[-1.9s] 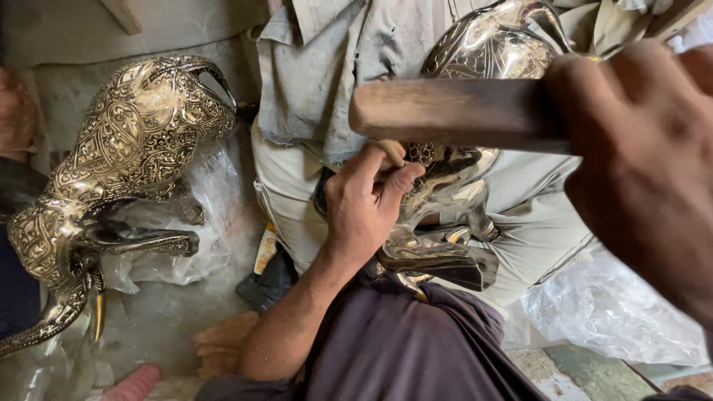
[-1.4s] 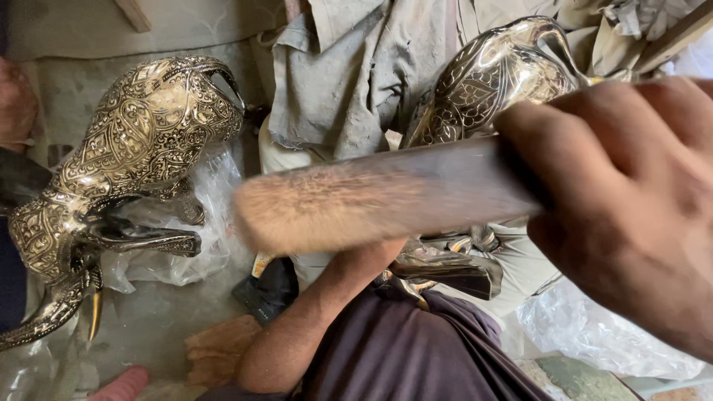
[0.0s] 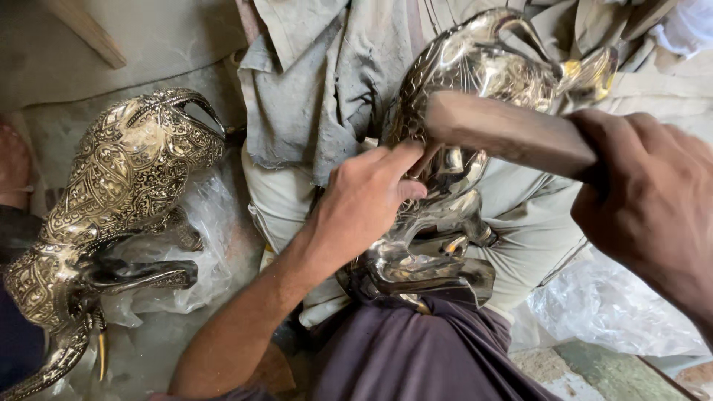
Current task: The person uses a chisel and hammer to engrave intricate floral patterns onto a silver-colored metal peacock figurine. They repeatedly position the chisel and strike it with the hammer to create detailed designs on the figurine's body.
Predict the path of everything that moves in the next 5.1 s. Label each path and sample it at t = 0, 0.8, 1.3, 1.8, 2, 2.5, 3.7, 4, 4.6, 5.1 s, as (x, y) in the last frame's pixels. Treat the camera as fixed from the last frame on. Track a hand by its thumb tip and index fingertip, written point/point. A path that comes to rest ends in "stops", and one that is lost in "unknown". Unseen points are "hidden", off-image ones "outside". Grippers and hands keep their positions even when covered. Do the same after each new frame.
wooden block mallet: (524, 136) (461, 177) (515, 97) (589, 151) (559, 196) (581, 199) (479, 141) (521, 161) (529, 186) (539, 133)
small wooden-handled chisel: (424, 159) (402, 161) (389, 161) (454, 164) (465, 177) (367, 166) (406, 189) (406, 186) (407, 178) (407, 170)
left hand: (426, 189)/(421, 157) (399, 194)/(382, 187) (411, 181)/(392, 162) (442, 198)/(448, 160) (433, 192)/(472, 172) (403, 173)/(388, 166) (419, 201)/(404, 191) (425, 197)/(433, 155) (427, 184)/(428, 173) (420, 191)/(412, 150)
right hand: (593, 161)/(596, 108) (564, 156)/(513, 112) (612, 118)/(591, 58) (628, 195)/(618, 153) (598, 231)/(609, 194) (567, 238)/(596, 213) (612, 172)/(560, 108) (600, 177)/(585, 130) (615, 215)/(600, 163) (617, 157)/(610, 125)

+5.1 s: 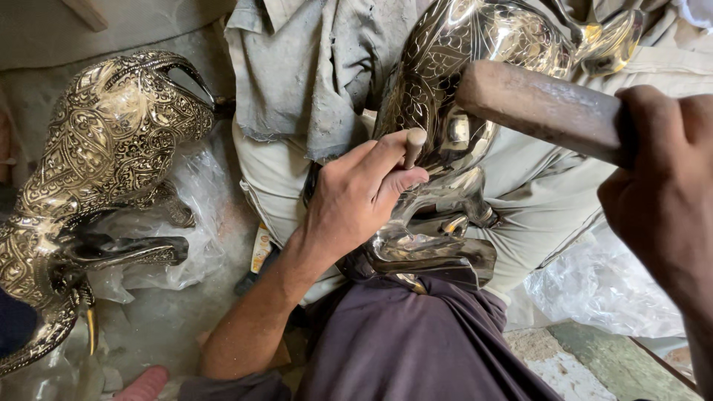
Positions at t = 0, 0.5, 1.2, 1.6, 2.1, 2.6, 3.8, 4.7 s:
wooden block mallet: (555, 114) (503, 128) (440, 227) (463, 221) (664, 187) (634, 186) (616, 178) (619, 179)
small wooden-handled chisel: (411, 153) (411, 163) hidden hidden (273, 172) (308, 152) (287, 180) (312, 155)
left hand: (425, 175)/(418, 130) (419, 183)/(401, 163) (404, 213)/(418, 183) (412, 211)/(403, 199) (304, 177)/(280, 159) (342, 170)/(319, 145) (316, 186)/(300, 172) (343, 164)/(324, 149)
right hand: (639, 142)/(637, 106) (603, 157)/(597, 88) (525, 228)/(477, 150) (556, 216)/(537, 161) (617, 216)/(630, 197) (592, 211)/(606, 190) (589, 195)/(604, 167) (590, 199)/(605, 172)

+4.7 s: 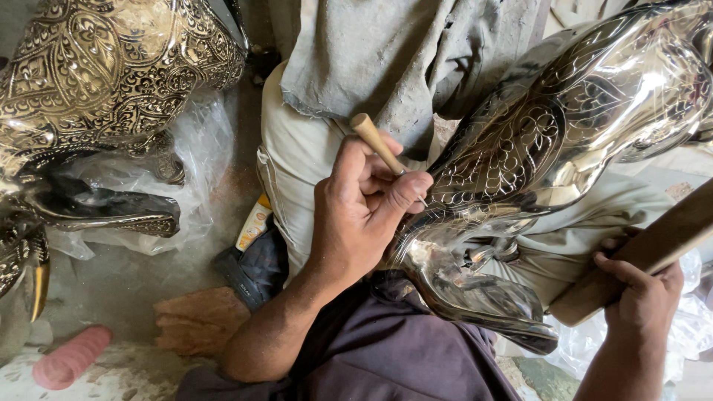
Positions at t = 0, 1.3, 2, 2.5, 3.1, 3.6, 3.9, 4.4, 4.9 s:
wooden block mallet: (641, 256) (681, 226) (444, 31) (488, 115) (612, 149) (634, 204) (681, 267) (640, 205) (617, 181)
small wooden-handled chisel: (384, 153) (512, 211) (403, 153) (398, 185) (462, 178) (491, 194) (520, 219) (504, 188) (492, 184)
left hand: (422, 177)/(399, 150) (454, 190)/(517, 203) (434, 186)/(409, 175) (430, 203)/(406, 200) (461, 209)/(455, 178) (475, 220)/(487, 189) (466, 210)/(500, 208) (471, 214)/(502, 177) (443, 189)/(478, 179)
right hand: (606, 265)/(628, 244) (653, 248)/(655, 237) (583, 67)/(544, 34) (589, 71)/(546, 26) (656, 133)/(617, 81) (640, 270)/(647, 254) (623, 278)/(630, 265) (632, 249)/(649, 231) (652, 233)/(654, 212)

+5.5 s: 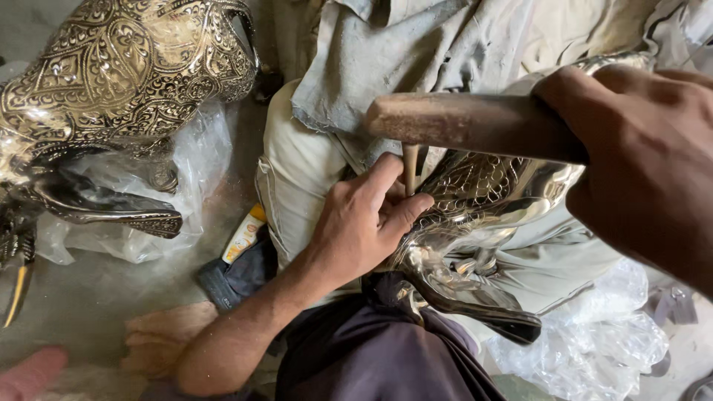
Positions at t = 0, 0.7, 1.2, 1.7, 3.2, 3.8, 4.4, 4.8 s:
wooden block mallet: (490, 125) (431, 102) (561, 49) (437, 30) (623, 140) (572, 86) (534, 48) (447, 42)
small wooden-handled chisel: (410, 173) (391, 170) (427, 146) (389, 154) (466, 164) (492, 192) (420, 148) (396, 157)
left hand: (428, 200)/(406, 187) (415, 188)/(401, 183) (436, 182)/(422, 165) (414, 181)/(400, 151) (462, 199)/(475, 158) (452, 190)/(503, 185) (427, 180)/(421, 158) (418, 184)/(404, 164)
right hand: (573, 128)/(540, 98) (516, 75)/(506, 66) (611, 104)/(585, 79) (538, 69)/(504, 23) (512, 91)/(493, 64) (513, 87)/(491, 63) (548, 87)/(527, 64) (545, 77)/(503, 27)

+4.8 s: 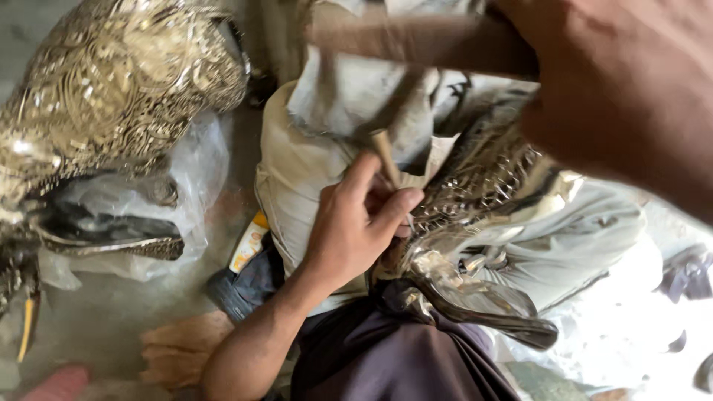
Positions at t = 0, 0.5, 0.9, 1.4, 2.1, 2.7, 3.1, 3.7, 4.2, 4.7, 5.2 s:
wooden block mallet: (435, 42) (677, 184) (657, 234) (643, 230) (632, 228) (647, 208) (573, 222) (656, 189) (363, 110) (415, 141) (467, 113)
small wooden-handled chisel: (390, 167) (398, 165) (465, 166) (453, 164) (490, 188) (519, 208) (497, 206) (382, 181) (378, 185) (400, 205) (399, 186)
left hand: (415, 194)/(400, 172) (429, 188)/(407, 170) (488, 202)/(471, 167) (476, 200)/(462, 166) (491, 227)/(527, 205) (491, 231)/(518, 205) (491, 228)/(500, 198) (415, 194)/(394, 183) (410, 197)/(392, 193) (424, 213)/(413, 204) (422, 196)/(403, 194)
right hand: (543, 73)/(494, 21) (644, 260)/(665, 221) (612, 294)/(632, 271) (599, 290)/(614, 269) (586, 279)/(597, 260) (584, 267)/(591, 251) (580, 274)/(584, 260) (579, 232)/(574, 214) (448, 51)/(445, 24) (513, 127)/(480, 92) (579, 122)/(527, 78)

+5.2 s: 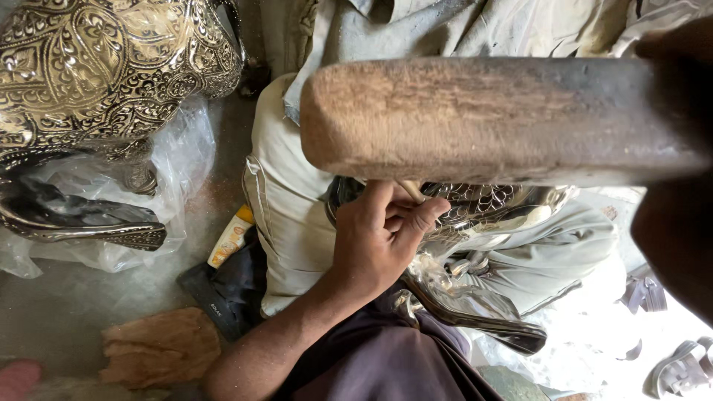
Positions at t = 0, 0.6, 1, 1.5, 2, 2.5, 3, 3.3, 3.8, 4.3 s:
wooden block mallet: (501, 123) (521, 134) (582, 93) (606, 172) (592, 223) (577, 287) (605, 303) (633, 257) (567, 204) (602, 269)
small wooden-handled chisel: (413, 193) (422, 194) (450, 192) (474, 197) (513, 212) (534, 260) (508, 194) (505, 193) (497, 215) (532, 249)
left hand: (438, 205)/(417, 201) (448, 209)/(428, 199) (468, 219)/(453, 197) (476, 230)/(483, 184) (488, 228)/(517, 202) (500, 240)/(525, 242) (506, 230)/(506, 199) (501, 236)/(489, 195) (502, 250)/(492, 213) (493, 241)/(544, 249)
right hand: (625, 141)/(574, 90) (662, 136)/(595, 76) (699, 167)/(655, 103) (651, 204)/(653, 161) (612, 263)/(633, 246) (574, 293)/(602, 291) (564, 310)/(571, 310) (587, 290)/(596, 287) (627, 248)/(640, 237) (577, 304)/(591, 293)

